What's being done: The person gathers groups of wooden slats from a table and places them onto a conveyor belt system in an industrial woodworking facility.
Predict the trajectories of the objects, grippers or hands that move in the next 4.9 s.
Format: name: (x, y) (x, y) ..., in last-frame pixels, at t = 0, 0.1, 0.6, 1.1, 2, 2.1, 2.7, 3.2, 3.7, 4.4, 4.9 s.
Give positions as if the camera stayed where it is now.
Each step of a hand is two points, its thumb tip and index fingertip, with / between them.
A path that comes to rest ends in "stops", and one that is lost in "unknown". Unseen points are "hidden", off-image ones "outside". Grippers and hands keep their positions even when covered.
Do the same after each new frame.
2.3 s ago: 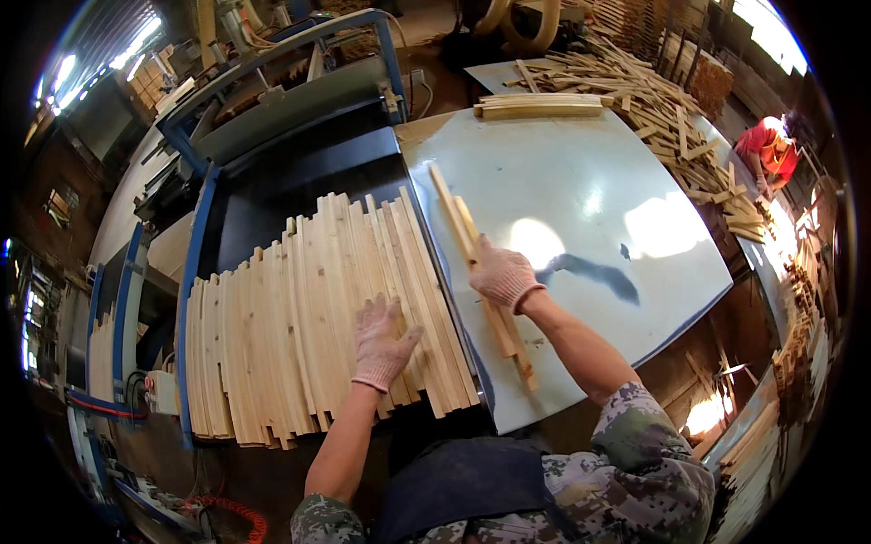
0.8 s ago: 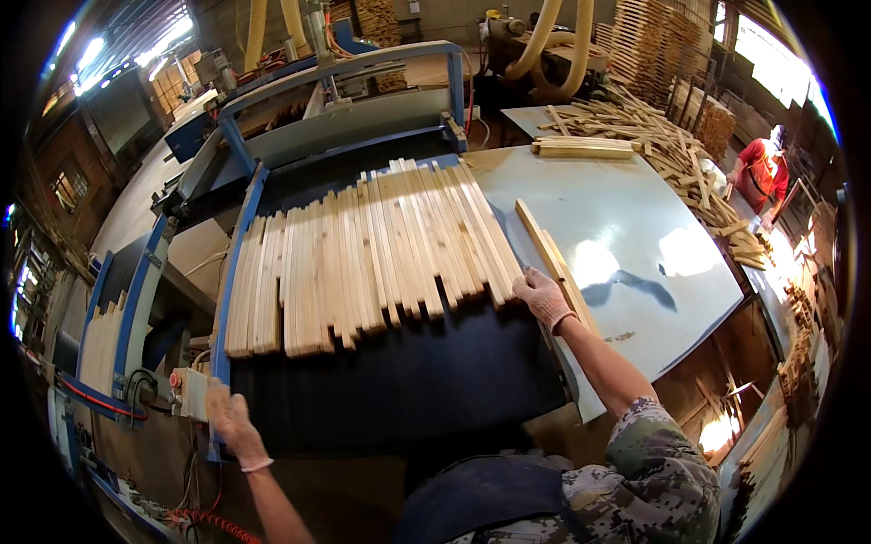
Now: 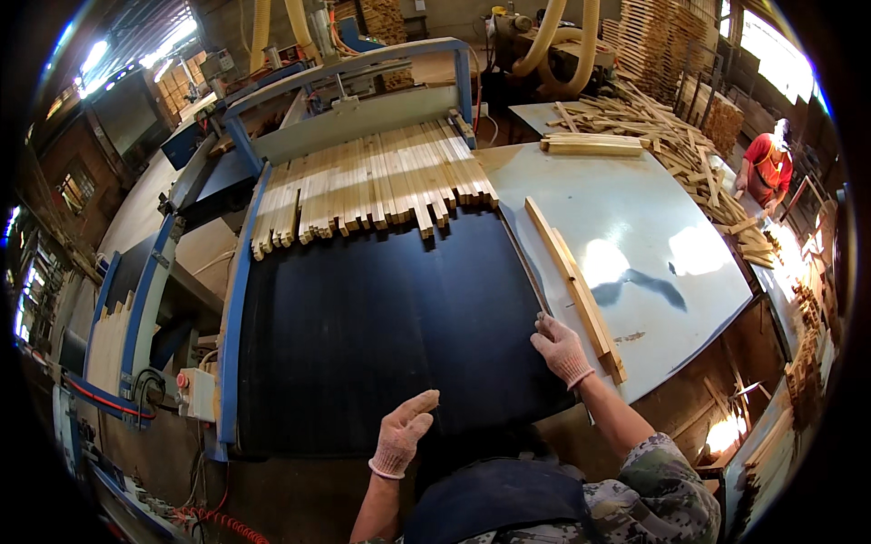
left hand: (430, 415)/(431, 394) (438, 418)/(440, 396) (477, 416)/(481, 396) (506, 441)/(518, 422) (607, 468)/(610, 459) (614, 463)/(616, 456) (561, 436)/(557, 435) (671, 434)/(667, 433) (734, 446)/(734, 445) (744, 459)/(741, 452) (756, 449)/(753, 445)
right hand: (534, 337)/(540, 316) (538, 346)/(543, 324) (608, 382)/(638, 351) (596, 362)/(618, 334) (624, 465)/(629, 455) (626, 479)/(630, 472) outside (677, 530)/(676, 530) (723, 517)/(714, 527) (727, 531)/(720, 527) (735, 511)/(727, 507)

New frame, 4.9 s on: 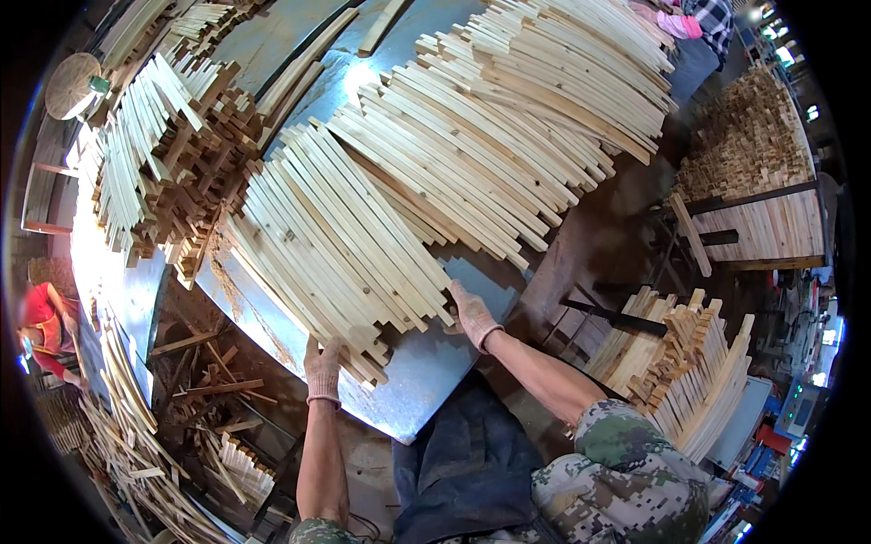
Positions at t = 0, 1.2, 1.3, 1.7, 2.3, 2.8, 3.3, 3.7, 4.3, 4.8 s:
wide bundle of wooden slats: (338, 245) (328, 252) (326, 253) (336, 282) (402, 397) (416, 383) (423, 404) (427, 400) (407, 423) outside
left hand: (334, 336)/(329, 330) (317, 330)/(306, 333) (314, 323)/(296, 324) (339, 339)/(314, 344) (393, 439)/(385, 432) (378, 421)/(375, 410) (388, 440)/(400, 428) (389, 441)/(403, 430) (388, 474)/(399, 463) outside
right hand: (454, 280)/(445, 296) (408, 242)/(427, 218) (391, 219)/(409, 202) (400, 242)/(424, 220) (497, 336)/(486, 341) (492, 341)/(487, 332) (493, 364)/(491, 352) (487, 350)/(484, 349) (466, 352)/(453, 354) (306, 521)/(306, 510)

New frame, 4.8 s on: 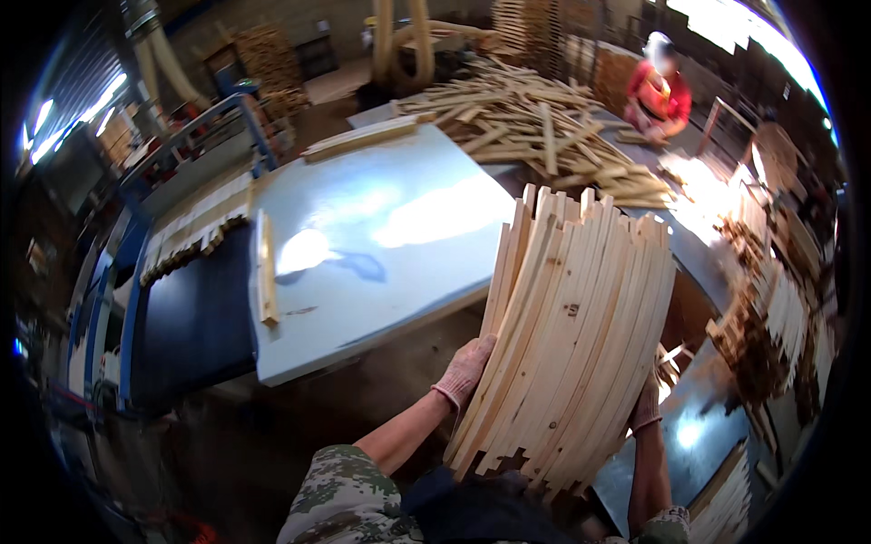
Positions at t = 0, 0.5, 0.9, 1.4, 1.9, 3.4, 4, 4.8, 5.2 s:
small bunch of wooden slats: (267, 269) (267, 269) (267, 269) (256, 241) (252, 250) stops
wide bundle of wooden slats: (572, 333) (366, 270) (351, 228) (347, 225) (310, 220) (303, 220) stops
left hand: (490, 331)/(497, 352) (313, 289)/(336, 313) (313, 265)/(311, 264) (279, 249)/(266, 247) (257, 265)/(257, 269) (270, 264)/(263, 265) (266, 255)/(260, 261) (266, 257)/(261, 261) (271, 261)/(265, 261)
right hand: (651, 360)/(631, 356) (461, 255)/(453, 268) (422, 212)/(423, 232) (417, 225)/(419, 232) (372, 222)/(376, 226) (385, 193)/(387, 188) stops

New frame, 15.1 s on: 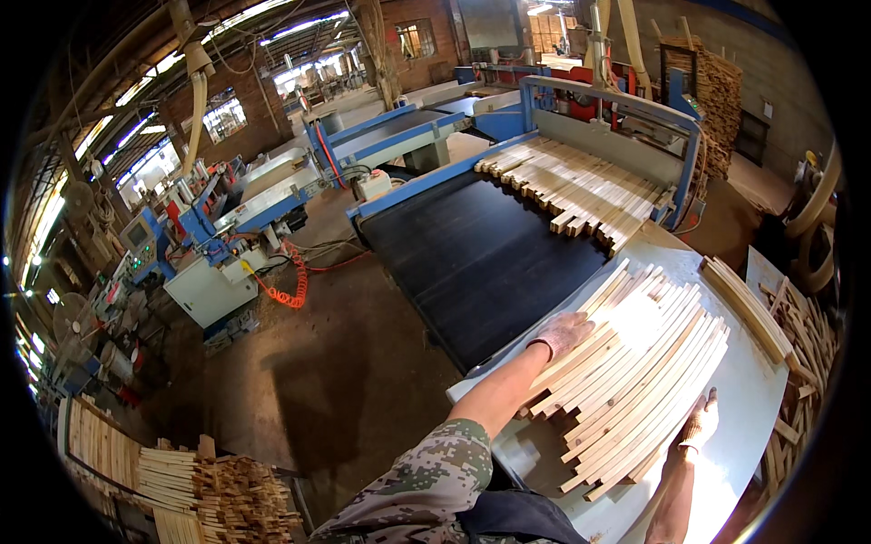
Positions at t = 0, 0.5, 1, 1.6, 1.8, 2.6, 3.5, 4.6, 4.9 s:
left hand: (591, 325)/(582, 315) (591, 325)/(582, 314) (589, 325)/(582, 317) (586, 326)/(578, 316) (590, 330)/(583, 318) (585, 328)/(580, 317) (581, 333)/(577, 317) (559, 329)/(571, 319) (567, 329)/(571, 317)

